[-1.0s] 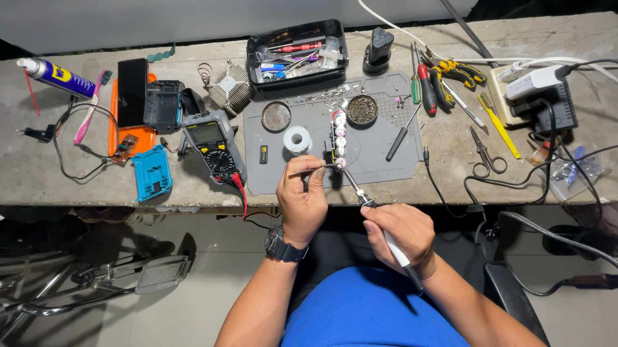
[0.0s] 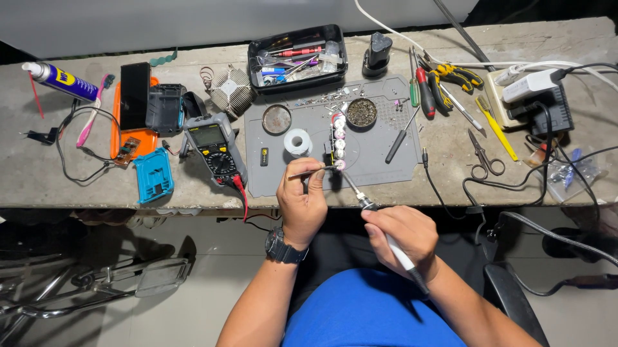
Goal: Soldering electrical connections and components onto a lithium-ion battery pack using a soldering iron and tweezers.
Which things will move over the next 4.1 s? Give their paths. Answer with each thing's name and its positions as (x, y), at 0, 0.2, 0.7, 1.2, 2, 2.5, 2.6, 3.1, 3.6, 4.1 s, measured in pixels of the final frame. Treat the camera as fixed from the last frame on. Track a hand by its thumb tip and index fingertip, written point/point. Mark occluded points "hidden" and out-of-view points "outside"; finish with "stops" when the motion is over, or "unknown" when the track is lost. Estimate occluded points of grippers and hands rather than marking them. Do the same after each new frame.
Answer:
white and black soldering iron: (382, 227) (396, 223) (393, 208) (370, 169) (364, 165) (375, 205) (383, 213) (389, 216) stops
right hand: (371, 224)/(364, 215) (385, 220)/(376, 209) (380, 218)/(374, 197) (350, 176)/(357, 162) (345, 172)/(351, 157) (364, 203)/(368, 185) (374, 210)/(376, 195) (382, 215)/(382, 204) stops

